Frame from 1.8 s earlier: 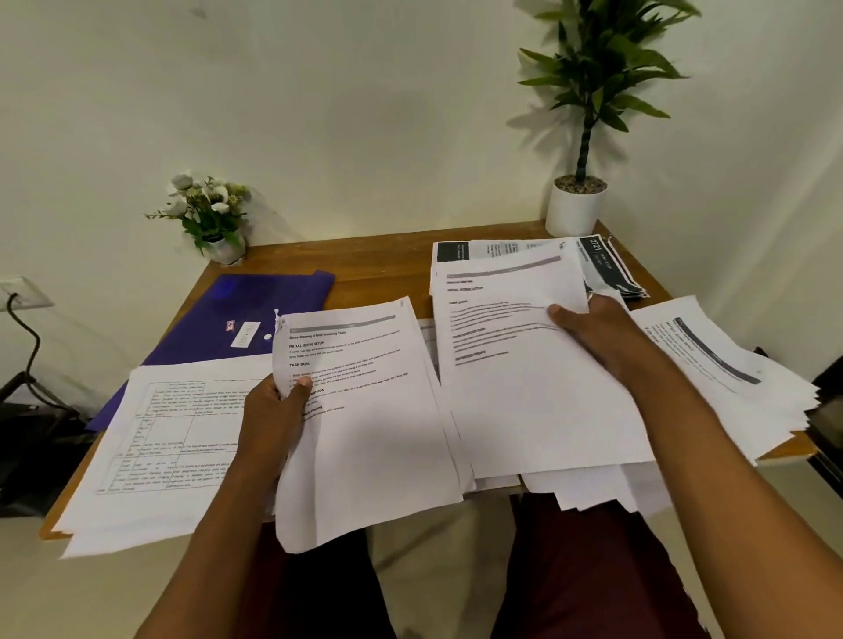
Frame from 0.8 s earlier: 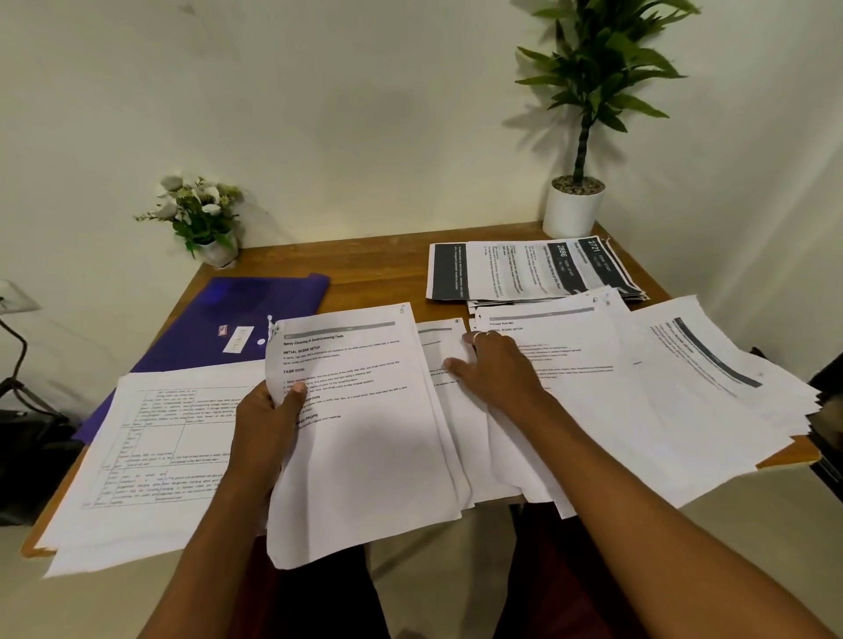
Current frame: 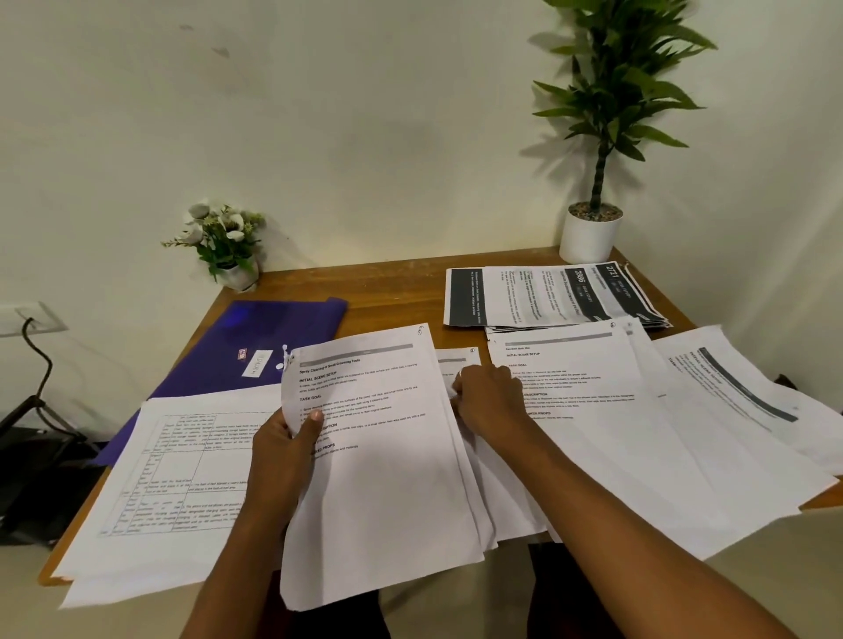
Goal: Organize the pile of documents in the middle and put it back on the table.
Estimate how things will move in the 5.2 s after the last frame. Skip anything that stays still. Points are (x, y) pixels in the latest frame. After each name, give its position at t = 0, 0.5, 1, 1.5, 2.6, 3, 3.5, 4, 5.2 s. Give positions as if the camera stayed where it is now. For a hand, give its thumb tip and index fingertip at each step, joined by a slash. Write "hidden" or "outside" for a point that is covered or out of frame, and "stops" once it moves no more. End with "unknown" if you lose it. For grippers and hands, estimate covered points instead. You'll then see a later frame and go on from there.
stack of printed documents: (382, 464) (381, 463) (379, 456) (379, 459) (400, 429) (440, 426) (424, 446) (416, 452) (430, 419)
printed sheet with gray header: (599, 428) (599, 428) (599, 428) (599, 428) (599, 428) (599, 428) (599, 428) (599, 428) (618, 403)
printed sheet with gray header: (490, 461) (492, 471) (483, 445) (484, 407) (511, 414) hidden hidden hidden hidden
left hand: (318, 412)/(317, 405) (316, 413)/(313, 405) (311, 412)/(309, 404) (309, 410)/(306, 403) (340, 358)/(343, 359) (379, 361)/(370, 353) (372, 397)/(369, 393) (366, 405)/(362, 401) (376, 379)/(379, 366)
right hand: (461, 394)/(462, 390) (453, 397)/(466, 362) (448, 376)/(468, 367) (485, 351)/(484, 346) (471, 373)/(460, 357) (470, 353)/(464, 355) (532, 360)/(543, 358) (574, 388)/(639, 362) (613, 319)/(610, 315)

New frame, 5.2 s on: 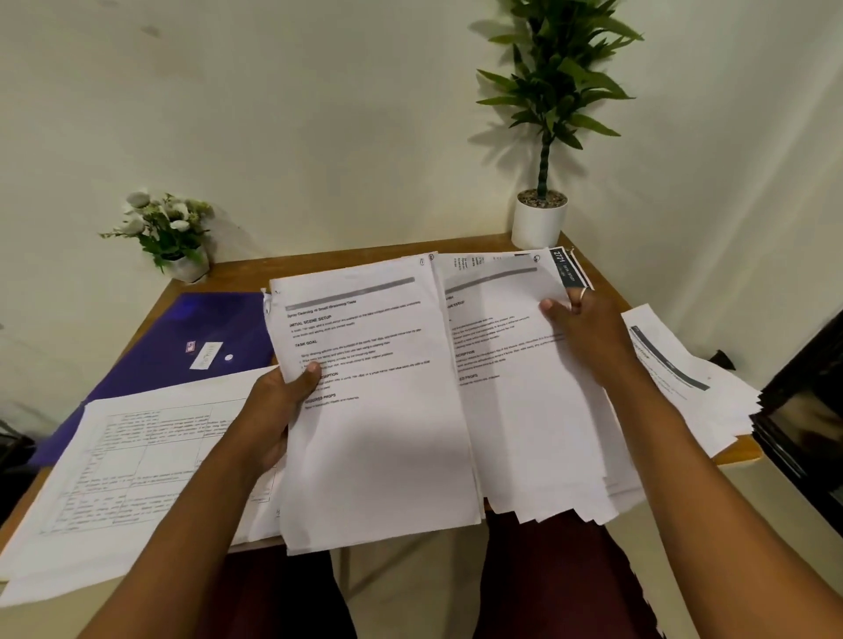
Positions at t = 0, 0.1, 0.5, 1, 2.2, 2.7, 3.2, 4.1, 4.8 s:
stack of printed documents: (375, 402) (383, 402) (408, 401) (378, 435) (372, 427) (372, 425) (380, 427) (378, 443) (375, 439)
printed sheet with gray header: hidden hidden (559, 365) (559, 365) (522, 401) (514, 384) (472, 390) hidden hidden
left hand: (319, 365)/(325, 353) (326, 360)/(333, 350) (348, 358)/(345, 352) (322, 379)/(321, 372) (307, 386)/(304, 371) (306, 385)/(305, 373) (310, 384)/(311, 372) (318, 391)/(320, 381) (314, 389)/(316, 380)
right hand: (545, 301)/(544, 298) (535, 294)/(531, 298) (461, 316)/(448, 322) (518, 347)/(531, 341) (512, 360)/(570, 322) (532, 327)/(545, 318) (466, 319)/(459, 317) (541, 354)/(566, 340) (529, 352)/(604, 332)

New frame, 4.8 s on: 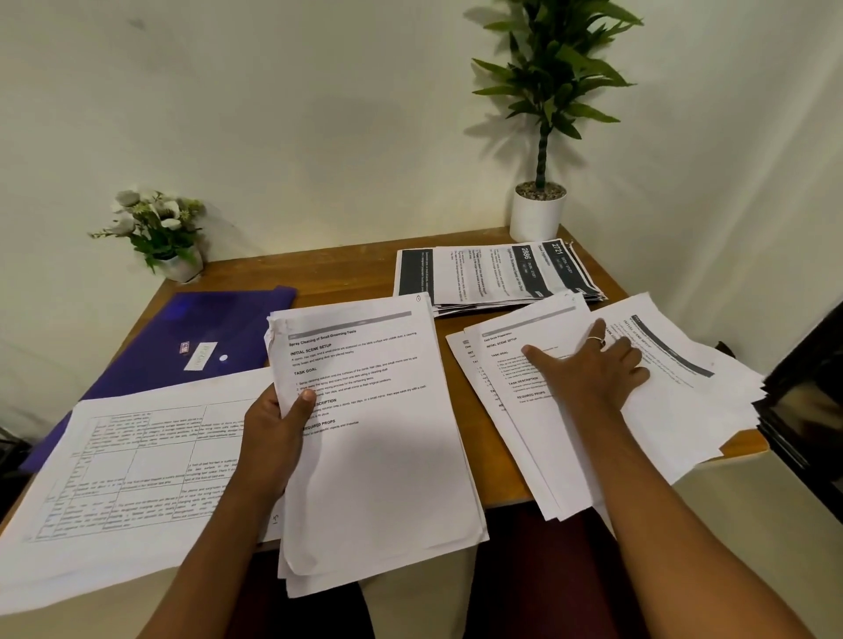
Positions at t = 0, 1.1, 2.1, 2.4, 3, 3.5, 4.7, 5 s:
stack of printed documents: (373, 439) (373, 439) (367, 436) (352, 436) (378, 434) (379, 448) (375, 446) (371, 443)
printed sheet with gray header: (560, 398) (560, 403) (526, 397) (490, 362) hidden hidden hidden hidden
printed sheet with gray header: hidden hidden hidden hidden (534, 413) (534, 413) (539, 405) (549, 404)
left hand: (309, 389)/(312, 380) (308, 391)/(310, 383) (301, 388)/(307, 381) (296, 388)/(305, 378) (301, 387)/(287, 378) (308, 390)/(309, 382) stops
right hand: (529, 347)/(605, 325) (566, 336)/(585, 325) (531, 326)/(530, 324) (499, 288)/(492, 285) (408, 330)/(400, 345) (541, 352)/(576, 337) (563, 339)/(576, 330) (569, 337)/(584, 338)

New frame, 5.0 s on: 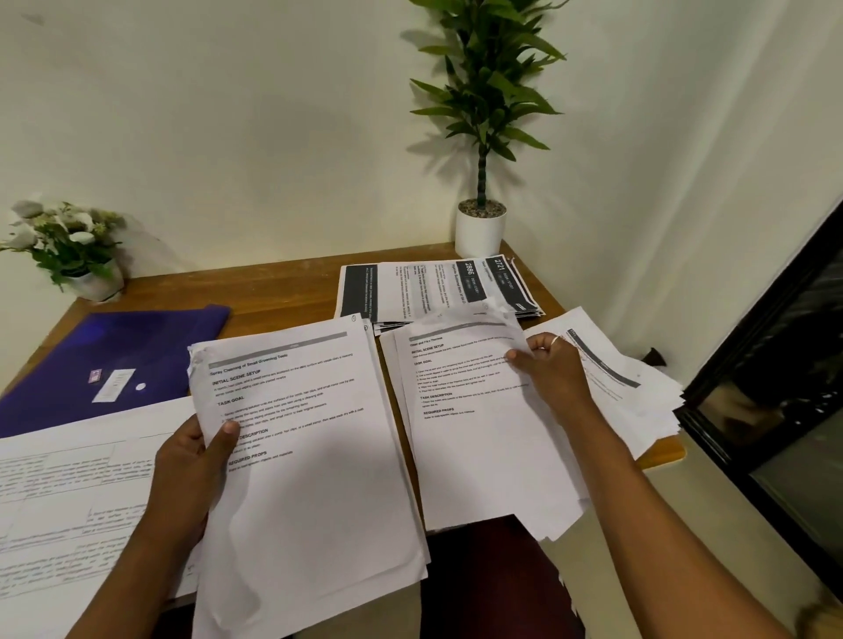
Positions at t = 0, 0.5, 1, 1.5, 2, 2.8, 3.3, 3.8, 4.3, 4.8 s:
stack of printed documents: (306, 472) (307, 476) (305, 479) (305, 478) (306, 477) (309, 475) (308, 475) (307, 473) (320, 443) (330, 452)
printed sheet with gray header: hidden hidden hidden hidden hidden (525, 377) (530, 387) (538, 388) (542, 380) (535, 381)
printed sheet with gray header: (487, 422) (476, 423) (474, 444) (468, 451) (465, 441) stops
left hand: (233, 421)/(234, 410) (234, 422)/(237, 411) (233, 422)/(236, 411) (232, 420)/(235, 410) (233, 420)/(236, 409) (234, 418)/(237, 410) (233, 418)/(237, 411) (233, 418)/(237, 411) (240, 395)/(238, 377) (253, 405)/(256, 393)
right hand: (507, 353)/(521, 353) (514, 360)/(516, 362) (504, 362)/(509, 364) (483, 369)/(492, 365) (522, 354)/(524, 337) (509, 350)/(527, 340) (512, 346)/(527, 343) (511, 352)/(520, 334) (513, 314)/(522, 304) (521, 322)/(517, 313)

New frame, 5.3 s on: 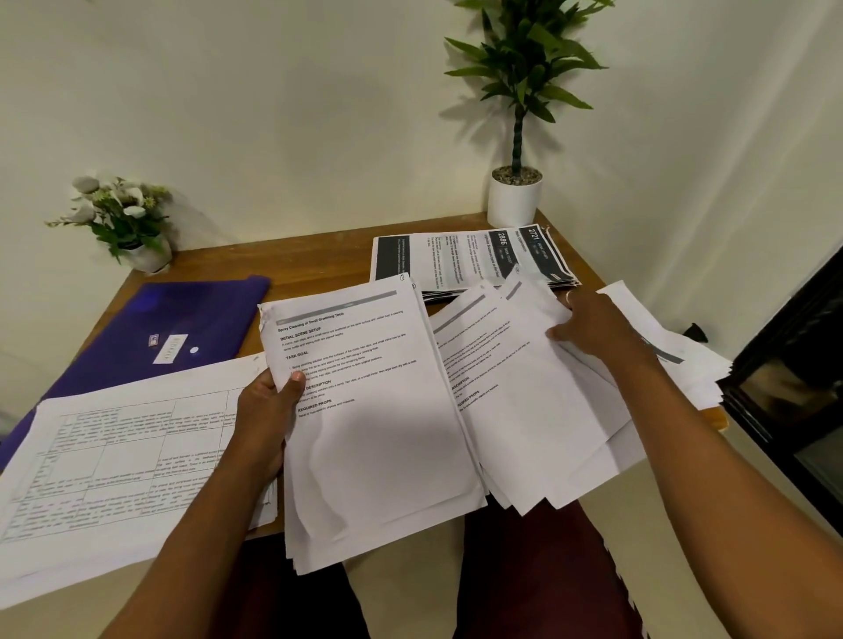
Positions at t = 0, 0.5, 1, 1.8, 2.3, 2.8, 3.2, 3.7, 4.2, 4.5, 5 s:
stack of printed documents: (371, 419) (373, 410) (360, 382) (394, 396) (391, 440) (386, 437) (387, 437) (383, 430) (376, 420) (362, 411) (372, 411)
printed sheet with gray header: (566, 349) (537, 287) (423, 230) (485, 389) hidden hidden hidden hidden hidden hidden hidden
printed sheet with gray header: hidden hidden hidden (563, 352) (563, 352) (554, 345) (569, 346) (546, 300) (496, 251) (441, 236) (460, 391)
left hand: (301, 372)/(301, 362) (303, 367)/(304, 353) (283, 355)/(288, 336) (309, 348)/(308, 351) (326, 373)/(320, 374) (318, 375)/(317, 367) (317, 374)/(315, 368) (309, 373)/(308, 362) (295, 369)/(298, 361) (288, 369)/(294, 358) (288, 373)/(294, 363)
right hand: (547, 332)/(563, 311) (550, 212)/(544, 193) (467, 200)/(463, 179) (429, 301)/(427, 318) (536, 320)/(563, 309) (534, 312)/(550, 305) (562, 348)/(579, 321) (580, 251)/(584, 250) (546, 196)/(537, 179) (511, 194)/(510, 174) (419, 320)/(418, 337)

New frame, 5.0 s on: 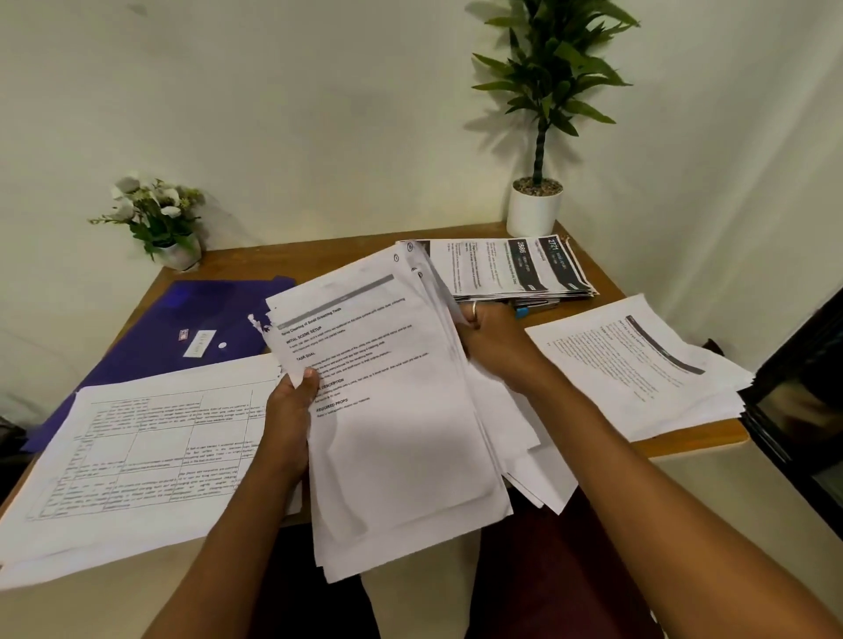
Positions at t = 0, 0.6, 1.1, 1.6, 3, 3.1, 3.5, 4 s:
stack of printed documents: (393, 411) (394, 415) (398, 417) (397, 417) (405, 417) (401, 422) (403, 429) (401, 432)
printed sheet with gray header: (543, 468) (543, 468) (526, 403) (529, 382) (519, 425) (505, 431) hidden hidden
printed sheet with gray header: hidden hidden hidden hidden hidden (536, 429) (536, 429) (533, 394)
right hand: (444, 323)/(442, 339) (485, 330)/(500, 319) (504, 348)/(512, 316) (527, 314)/(526, 309) (453, 338)/(447, 334) (455, 347)/(443, 338) (498, 327)/(507, 334) (495, 331)/(504, 307)

